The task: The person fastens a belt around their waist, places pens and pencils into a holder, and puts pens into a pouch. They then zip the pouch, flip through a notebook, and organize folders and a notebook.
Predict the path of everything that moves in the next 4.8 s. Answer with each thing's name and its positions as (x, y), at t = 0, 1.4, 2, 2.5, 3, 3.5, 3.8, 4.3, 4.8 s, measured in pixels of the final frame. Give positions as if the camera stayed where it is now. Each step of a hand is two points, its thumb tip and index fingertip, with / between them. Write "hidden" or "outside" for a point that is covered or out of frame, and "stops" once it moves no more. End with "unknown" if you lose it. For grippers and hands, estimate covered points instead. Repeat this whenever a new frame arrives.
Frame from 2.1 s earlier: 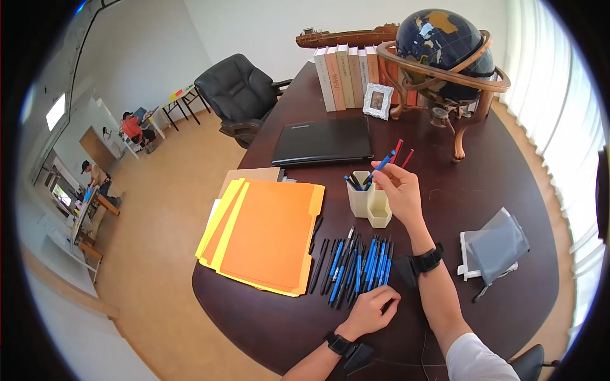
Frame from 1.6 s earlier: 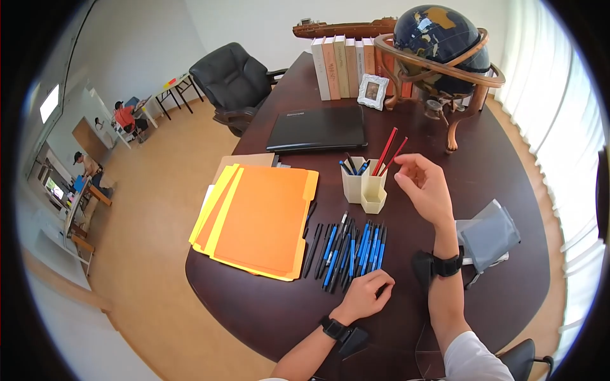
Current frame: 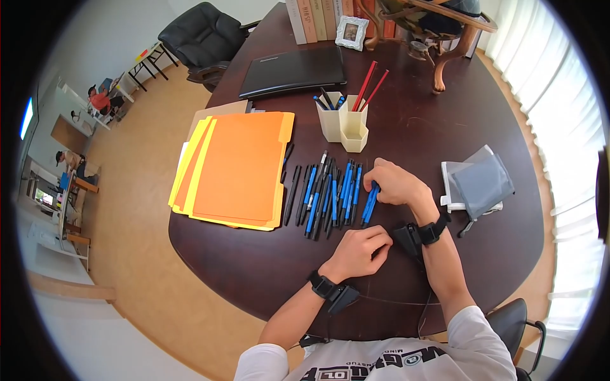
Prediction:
bunch of blue pens: (370, 204) (369, 213) (364, 176) (351, 194) (360, 198) (391, 78) (346, 80) (333, 104) (333, 104)
left hand: (385, 247)/(387, 244) (386, 250)/(388, 247) (376, 230)/(377, 230) (367, 217)/(363, 215) (373, 221)/(370, 217) (379, 224)/(376, 216) (380, 225)/(377, 220) stops
right hand: (383, 194)/(371, 188) (383, 212)/(375, 205) (370, 190)/(372, 180) (358, 210)/(366, 199) (358, 205)/(370, 201) (388, 75)/(386, 71) (337, 77)/(343, 79) (357, 108)/(363, 80) (373, 164)/(372, 160)

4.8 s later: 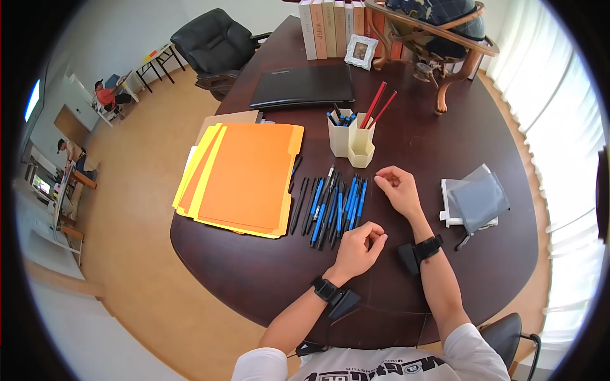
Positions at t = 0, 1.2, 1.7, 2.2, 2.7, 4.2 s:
bunch of blue pens: (358, 200) (366, 202) (375, 203) (377, 182) (377, 184) (383, 188)
left hand: (384, 236)/(381, 234) (356, 209)/(343, 207) (353, 210)/(341, 205) (364, 196)/(355, 196) (371, 196)/(364, 195) (381, 204)/(372, 202)
right hand: (378, 179)/(378, 176) (364, 195)/(371, 184) (372, 194)/(378, 183) (381, 181)/(379, 176) (377, 179)/(376, 179) (385, 181)/(375, 176)

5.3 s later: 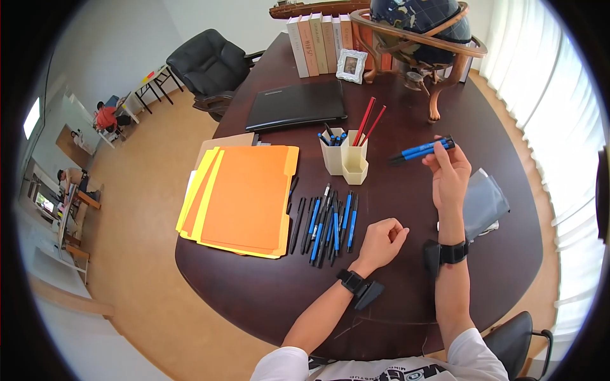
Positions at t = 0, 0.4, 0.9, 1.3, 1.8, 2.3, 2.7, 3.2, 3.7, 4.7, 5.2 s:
bunch of blue pens: (422, 150) (351, 113) (329, 135) (329, 135) hidden hidden hidden hidden hidden hidden hidden
blue pen with black grip: hidden hidden hidden hidden hidden (294, 187) (290, 193) (286, 195) (292, 199) (283, 198) (298, 212)
left hand: (407, 230)/(399, 234) (404, 233)/(399, 234) (403, 233)/(399, 232) (406, 231)/(399, 235) (408, 233)/(401, 236) (295, 208)/(288, 207) (288, 209)/(278, 211) (275, 203)/(273, 203) (287, 213)/(281, 209) (285, 201)/(283, 197) (302, 221)/(291, 220)
right hand: (438, 142)/(435, 135) (367, 104)/(366, 102) (373, 138)/(381, 115) (394, 177)/(390, 176) (389, 180)/(385, 179) stops

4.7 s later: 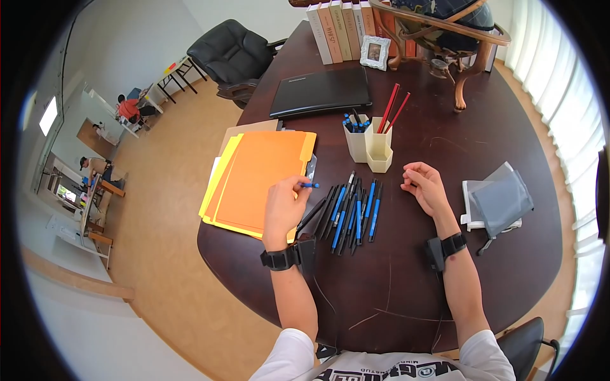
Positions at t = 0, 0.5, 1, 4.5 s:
blue pen with black grip: (305, 185) (321, 199) stops
left hand: (307, 188)/(306, 184) (325, 208)/(313, 207) (312, 208)/(307, 206) (327, 207)/(313, 202)

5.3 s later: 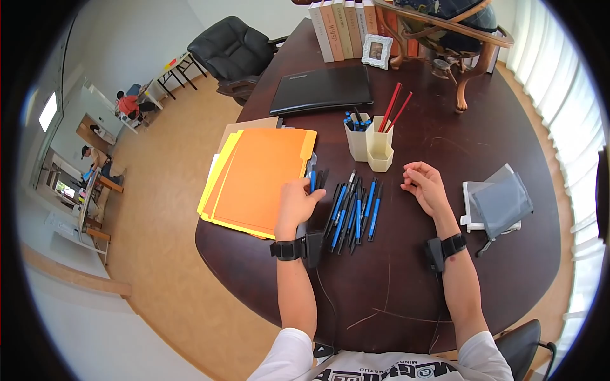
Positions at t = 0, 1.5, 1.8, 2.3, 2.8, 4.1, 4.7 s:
blue pen with black grip: (313, 182) (345, 121) hidden hidden hidden hidden hidden
cream hexagonal pen holder: (370, 145) (370, 145) (377, 152) (405, 184) (405, 217) stops
left hand: (323, 193)/(310, 195) (365, 143)/(350, 117) (371, 160)/(351, 138) (376, 224)/(339, 198) (372, 236)/(347, 200) (368, 240)/(360, 211) (367, 232)/(360, 202)
right hand: (409, 169)/(405, 168) (393, 171)/(396, 155) (388, 176)/(395, 168) (412, 216)/(422, 211) (407, 251)/(416, 248) (413, 263)/(420, 253) (423, 212)/(422, 201)

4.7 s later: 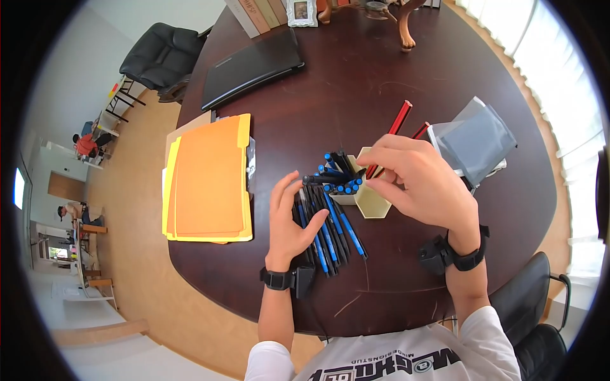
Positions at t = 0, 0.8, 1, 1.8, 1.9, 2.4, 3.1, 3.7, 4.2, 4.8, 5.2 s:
blue pen with black grip: (356, 175) (398, 131) (374, 156) (386, 138) (425, 124) (388, 136) hidden hidden hidden hidden hidden
blue pen with black grip: hidden hidden hidden hidden hidden (333, 165) (261, 133) (401, 133) hidden hidden hidden
blue pen with black grip: hidden hidden hidden hidden hidden hidden hidden hidden (321, 178) (311, 168) (311, 170)
left hand: (322, 212)/(303, 181) (322, 182)/(314, 162) (321, 173)/(309, 154) (325, 171)/(311, 142) (326, 167)/(318, 140) (336, 168)/(330, 157) (204, 173)/(200, 166) (308, 189)/(306, 159) (318, 188)/(319, 171) (306, 171)/(305, 158) (305, 175)/(304, 163)
right hand: (374, 181)/(369, 167) (460, 117)/(458, 119) (459, 133)/(461, 138) (395, 171)/(393, 159) (393, 158)/(391, 146) (368, 162)/(369, 151) (358, 169)/(358, 148) (387, 139)/(386, 130) (360, 171)/(356, 152) (367, 167)/(361, 150) (364, 170)/(359, 156)

